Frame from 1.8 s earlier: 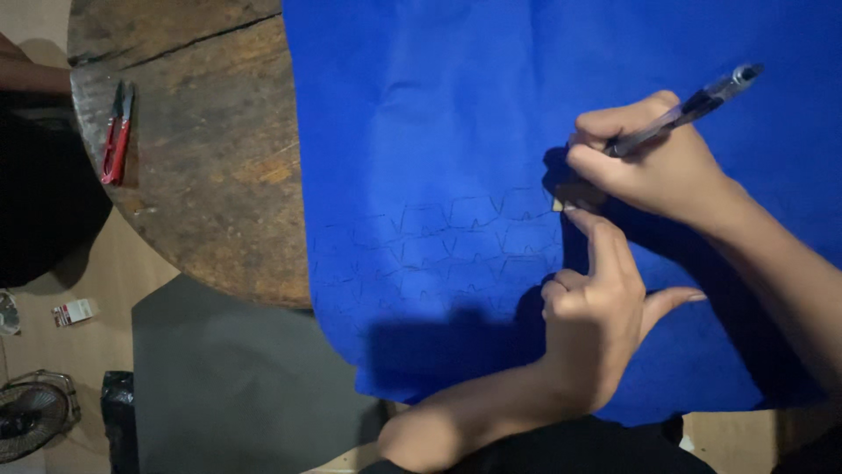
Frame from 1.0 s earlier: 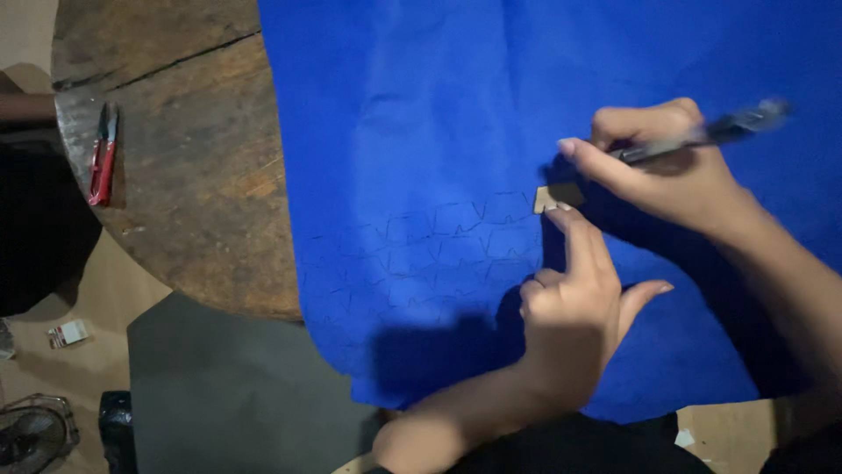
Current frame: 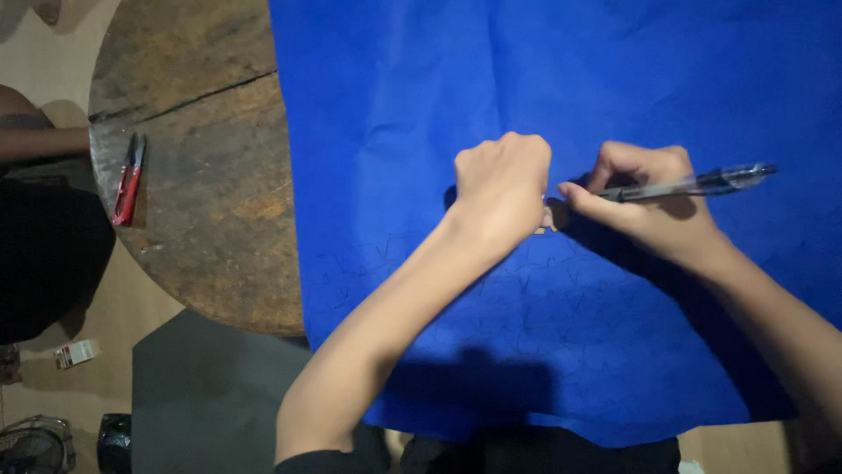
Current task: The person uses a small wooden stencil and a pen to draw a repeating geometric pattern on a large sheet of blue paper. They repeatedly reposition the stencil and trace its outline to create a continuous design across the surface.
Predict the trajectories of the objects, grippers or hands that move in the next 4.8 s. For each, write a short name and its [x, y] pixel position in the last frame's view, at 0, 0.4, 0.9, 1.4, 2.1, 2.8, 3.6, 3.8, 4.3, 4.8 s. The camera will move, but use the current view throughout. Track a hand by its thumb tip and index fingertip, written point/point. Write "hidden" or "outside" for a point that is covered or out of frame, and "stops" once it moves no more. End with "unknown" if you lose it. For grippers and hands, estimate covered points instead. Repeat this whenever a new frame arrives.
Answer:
black and clear pen: [678, 187] [677, 200] [680, 212] [667, 231] [662, 228] [659, 242] [656, 246] [655, 246] [654, 245] [663, 242]
left hand: [534, 212]/[534, 187] [539, 221]/[550, 209] [538, 215]/[550, 211] [530, 210]/[549, 213] [533, 209]/[552, 208] [535, 214]/[546, 212] [530, 205]/[547, 215] [537, 211]/[550, 214] [535, 205]/[550, 212] [520, 222]/[549, 212]
right hand: [565, 189]/[596, 204] [576, 192]/[628, 213] [572, 194]/[618, 219] [561, 221]/[607, 240] [552, 224]/[601, 238] [556, 215]/[588, 241] [554, 223]/[585, 245] [553, 217]/[579, 240] [557, 209]/[605, 243] [557, 212]/[606, 245]

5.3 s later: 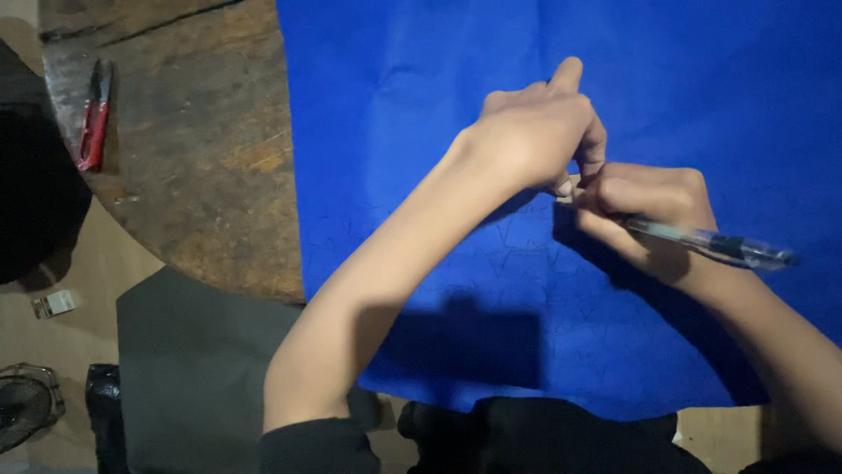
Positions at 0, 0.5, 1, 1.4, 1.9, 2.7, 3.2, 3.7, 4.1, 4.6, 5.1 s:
black and clear pen: [691, 238] [707, 223] [788, 195] [724, 207] [720, 218] [731, 226] [734, 221] [737, 214] [768, 210] [735, 235] [730, 236]
small wooden stencil: [570, 188] [573, 190] [598, 178] [611, 152] [600, 163] [607, 162] [607, 162] [607, 162] [606, 164] [598, 198] [599, 206]
left hand: [550, 193]/[586, 184] [555, 188]/[590, 180] [571, 158]/[607, 151] [565, 236]/[573, 132] [526, 250]/[538, 158] [577, 258]/[543, 155] [579, 258]/[544, 158] [579, 257]/[543, 155] [576, 256]/[540, 157] [557, 268]/[527, 171] [641, 331]/[612, 244]
right hand: [569, 212]/[590, 221] [579, 202]/[614, 220] [776, 124]/[680, 146] [617, 163]/[627, 153] [626, 181]/[611, 170] [602, 197]/[637, 227] [612, 187]/[655, 222] [610, 179]/[649, 216] [683, 164]/[633, 167] [617, 221]/[619, 204] [617, 233]/[618, 208]

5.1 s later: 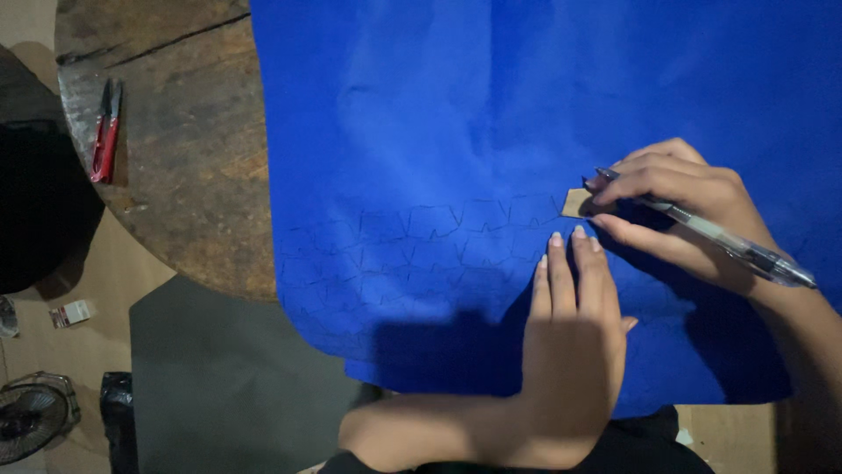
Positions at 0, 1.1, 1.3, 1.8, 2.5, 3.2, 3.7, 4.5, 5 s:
black and clear pen: [704, 228] [715, 225] [713, 229] [714, 234] [733, 165] [669, 164] [664, 151] [667, 156] [697, 119]
left hand: [627, 325]/[594, 240] [630, 320]/[592, 235] [636, 316]/[590, 230] [617, 324]/[576, 221] [680, 292]/[601, 216] [690, 290]/[599, 217] [691, 292]/[600, 224] [698, 293]/[599, 222] [698, 291]/[592, 219]
right hand: [596, 229]/[597, 205] [602, 216]/[596, 199] [605, 217]/[598, 205] [608, 216]/[601, 203] [630, 162]/[614, 147] [569, 186]/[619, 201] [568, 178]/[612, 196] [567, 169]/[599, 198] [591, 148]/[634, 167]

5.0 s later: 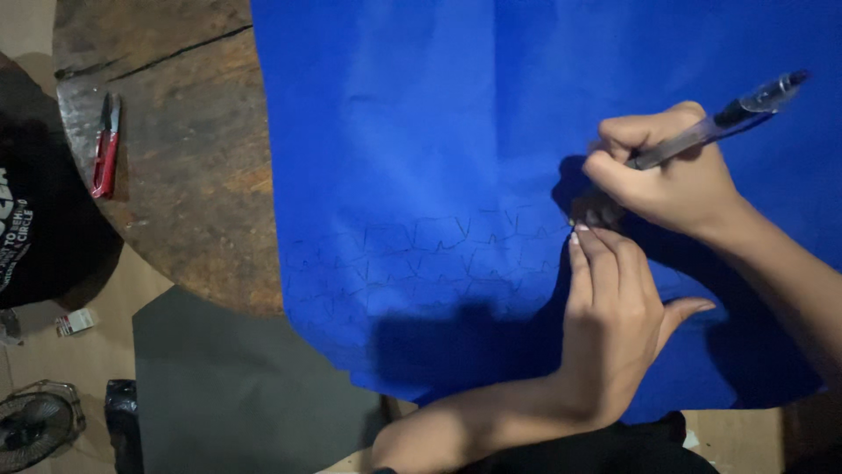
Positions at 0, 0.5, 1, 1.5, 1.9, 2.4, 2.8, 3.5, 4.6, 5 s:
black and clear pen: [708, 129] [692, 154] [704, 132] [707, 139] [746, 133] [762, 162] [767, 170] [774, 228] [781, 219] [737, 237]
small wooden stencil: [589, 215] [589, 219] [589, 215] [589, 210] [601, 207] [610, 210] [609, 207] [607, 204] [605, 206] [599, 205]
left hand: [709, 301]/[600, 230] [706, 299]/[603, 233] [708, 302]/[600, 227] [689, 316]/[609, 223] [589, 281]/[591, 242] [582, 217]/[575, 235] [569, 213]/[565, 224] [588, 219]/[577, 220] [582, 207]/[566, 215] [568, 207]/[567, 220]
right hand: [598, 158]/[642, 178] [585, 164]/[604, 194] [598, 162]/[640, 182] [607, 164]/[625, 188] [629, 160]/[666, 180] [646, 164]/[687, 190] [645, 170]/[695, 197] [634, 197]/[696, 234] [648, 178]/[700, 224] [617, 203]/[669, 239]

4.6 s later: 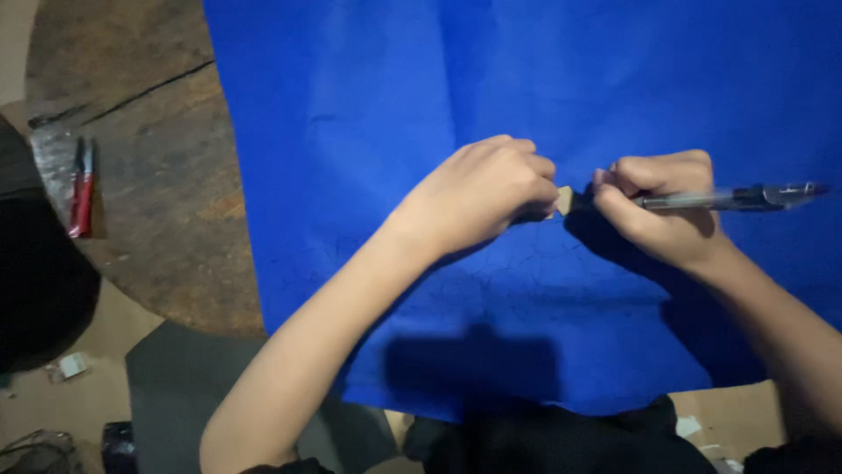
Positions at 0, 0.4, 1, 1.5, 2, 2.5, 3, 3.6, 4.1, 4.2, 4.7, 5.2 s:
black and clear pen: [717, 199] [680, 220] [679, 230] [681, 243] [683, 241] [700, 228] [655, 240] [656, 234] [692, 195] [693, 196] [681, 187] [665, 217]
small wooden stencil: [560, 201] [555, 201] [557, 200] [558, 199] [559, 200] [556, 201] [549, 199] [551, 196] [564, 195] [569, 186] [573, 171] [575, 183]
left hand: [540, 204]/[526, 213] [528, 205]/[526, 217] [525, 200]/[521, 213] [529, 198]/[513, 209] [524, 200]/[517, 209] [521, 193]/[522, 208] [529, 199]/[540, 210] [518, 193]/[514, 204] [552, 198]/[564, 186] [588, 227]/[579, 211] [528, 263]/[498, 278] [559, 266]/[540, 267]
right hand: [596, 172]/[647, 211] [569, 198]/[620, 227] [569, 201]/[626, 231] [570, 203]/[625, 227] [575, 200]/[633, 228] [586, 186]/[640, 223] [545, 211]/[588, 234] [548, 210]/[596, 231] [584, 182]/[588, 179] [582, 179]/[589, 178] [610, 144]/[602, 127] [581, 219]/[585, 162]

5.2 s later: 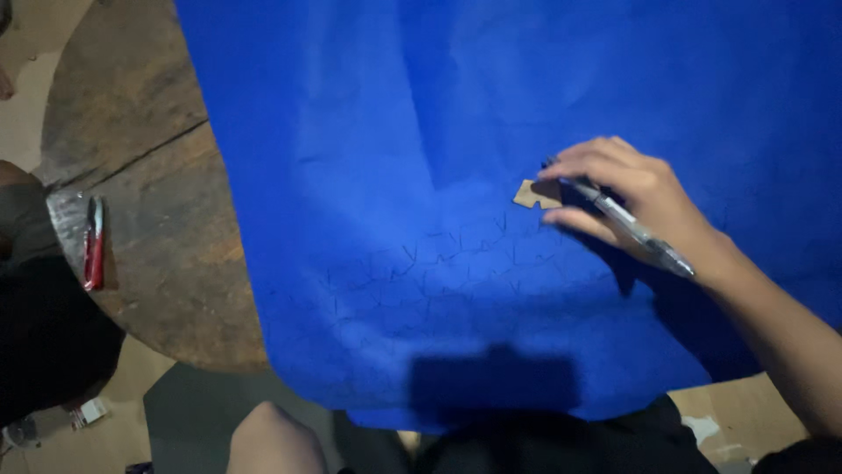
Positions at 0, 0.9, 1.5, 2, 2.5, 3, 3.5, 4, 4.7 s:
black and clear pen: [622, 220] [607, 220] [613, 229] [616, 228] [635, 204] [636, 205] [642, 193] [597, 151] [580, 158]
small wooden stencil: [538, 195] [522, 200] [520, 205] [522, 205] [523, 204] [529, 203] [526, 205] [531, 219] [530, 225]
large blue paper sheet: [513, 221] [494, 214] [485, 214] stops
left hand: [527, 273]/[511, 275] [500, 282]/[460, 182] [467, 243]/[473, 194] [540, 290]/[533, 244] [554, 254]/[533, 215] [496, 229]/[507, 223] [572, 249]/[541, 209] [587, 245]/[568, 239] [568, 247]/[564, 246]
right hand: [547, 228]/[544, 175] [529, 214]/[523, 189] [526, 221]/[520, 205] [530, 218]/[526, 200] [546, 206]/[534, 187] [547, 206]/[537, 186] [557, 207]/[544, 180] [504, 179]/[551, 203] [504, 196]/[545, 210]

